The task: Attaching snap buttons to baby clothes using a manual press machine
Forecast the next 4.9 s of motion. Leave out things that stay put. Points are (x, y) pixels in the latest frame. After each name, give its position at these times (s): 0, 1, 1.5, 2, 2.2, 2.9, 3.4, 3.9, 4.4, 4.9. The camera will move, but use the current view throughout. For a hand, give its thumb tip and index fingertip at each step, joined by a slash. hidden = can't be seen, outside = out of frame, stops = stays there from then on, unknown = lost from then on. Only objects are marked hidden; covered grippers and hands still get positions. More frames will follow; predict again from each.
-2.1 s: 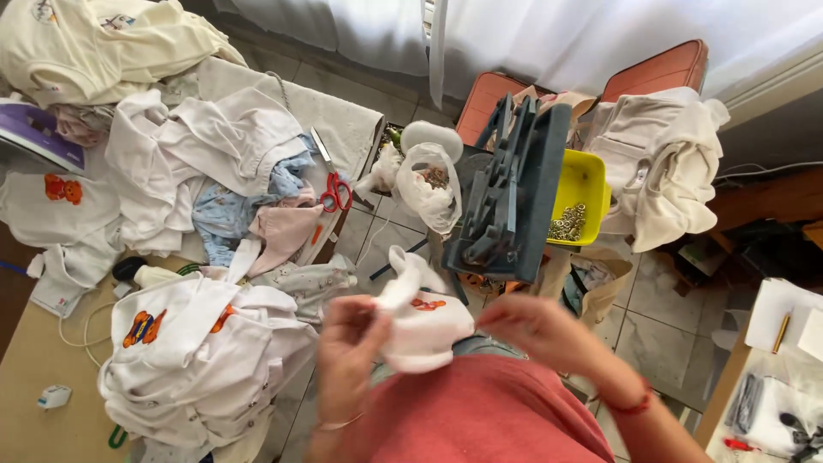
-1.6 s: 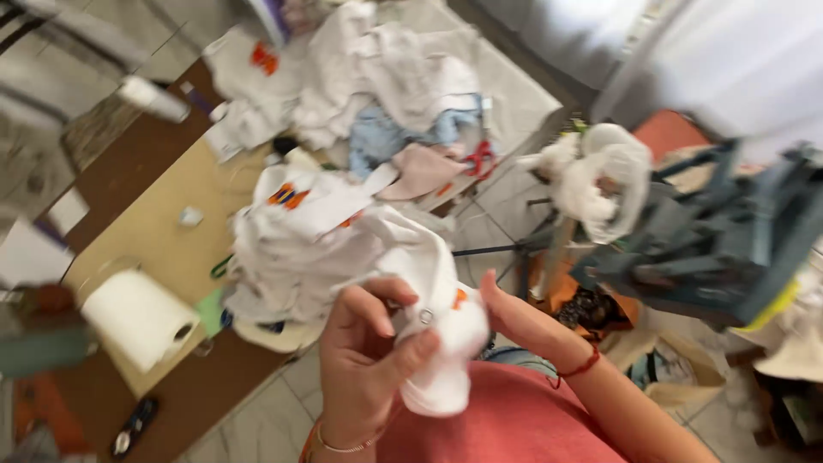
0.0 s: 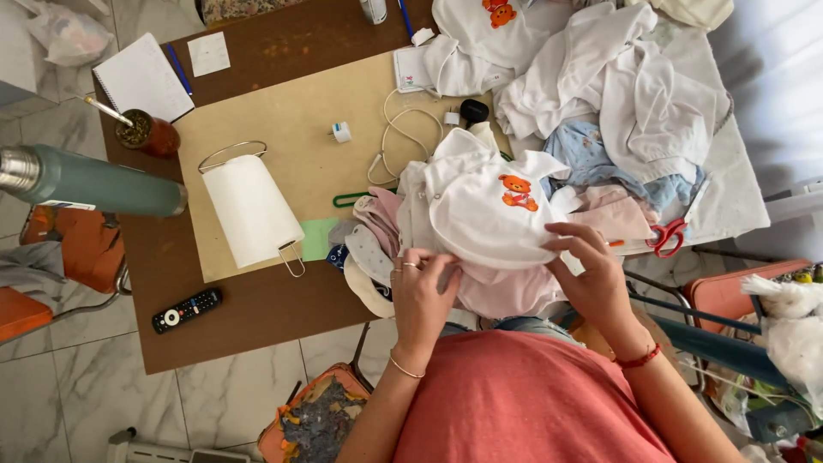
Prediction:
white baby bodysuit with orange teddy bear: (489, 206) hidden hidden (466, 222) (466, 222) (468, 214) (484, 195) (486, 189) (488, 204) (485, 208)

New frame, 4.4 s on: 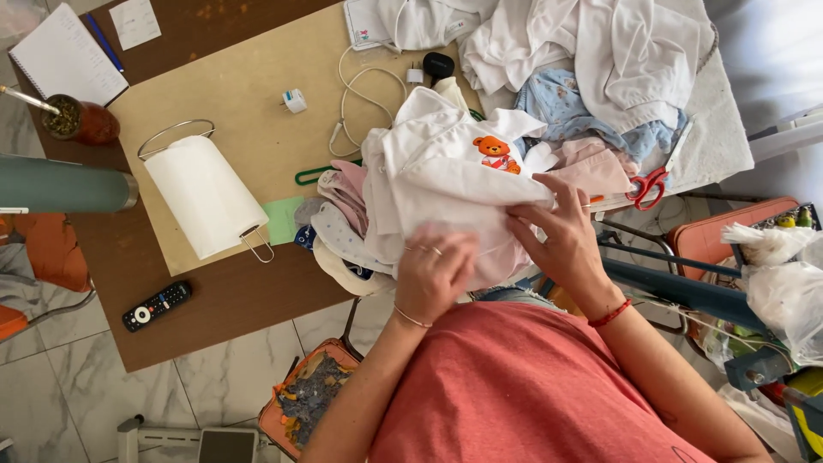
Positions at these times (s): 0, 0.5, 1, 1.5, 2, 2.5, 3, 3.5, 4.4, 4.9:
small orange marking pencil: (587, 198) (587, 198) (587, 198) (587, 198) (587, 198) (587, 198) (587, 198) (587, 198) (590, 202) (512, 249)
left hand: (477, 253)/(474, 248) (429, 259)/(438, 229) (445, 275)/(463, 260) (461, 280)/(461, 257) (469, 272)/(460, 263) (401, 237)/(407, 233) (460, 273)/(446, 267) (463, 261)/(457, 264) (463, 256)/(460, 264) (458, 256)/(455, 267)
right hand: (510, 217)/(510, 209) (524, 235)/(517, 227) (502, 277)/(484, 256) (492, 274)/(480, 254) (480, 267)/(475, 256) (480, 260)/(478, 256) (479, 257)/(482, 252) (487, 253)/(486, 248) (598, 200)/(597, 194) (522, 250)/(516, 241)

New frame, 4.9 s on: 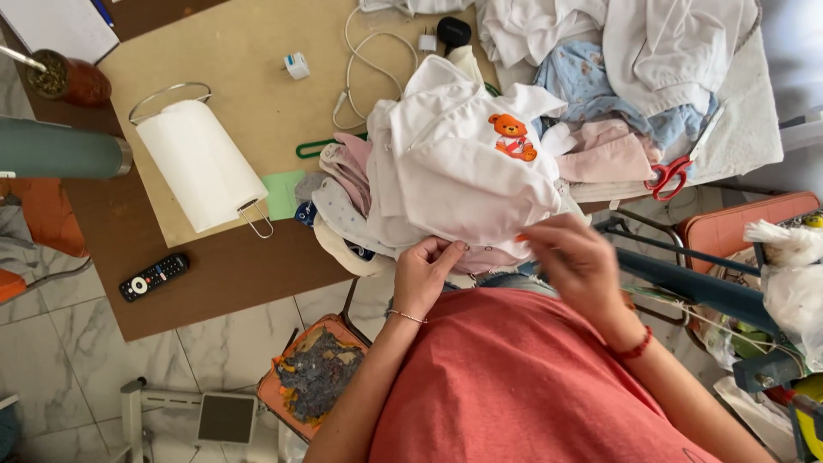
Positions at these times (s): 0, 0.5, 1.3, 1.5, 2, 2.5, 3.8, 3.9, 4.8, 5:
small orange marking pencil: (522, 238) (483, 249) (510, 244) (504, 276) hidden hidden (497, 237) (497, 236) (494, 246) (494, 244)
left hand: (463, 241)/(459, 252) (457, 240)/(456, 254) (462, 244)/(460, 255) (460, 248)/(459, 261) (463, 266)/(461, 258) (466, 252)/(457, 252) (467, 248)/(461, 256) stops
right hand: (532, 239)/(527, 229) (472, 252)/(471, 245) (513, 238)/(502, 235) (482, 272)/(482, 267) (478, 270)/(473, 262) (477, 249)/(479, 247) (493, 241)/(502, 229) (495, 240)/(501, 229) (496, 238)/(493, 243) (497, 234)/(493, 242)

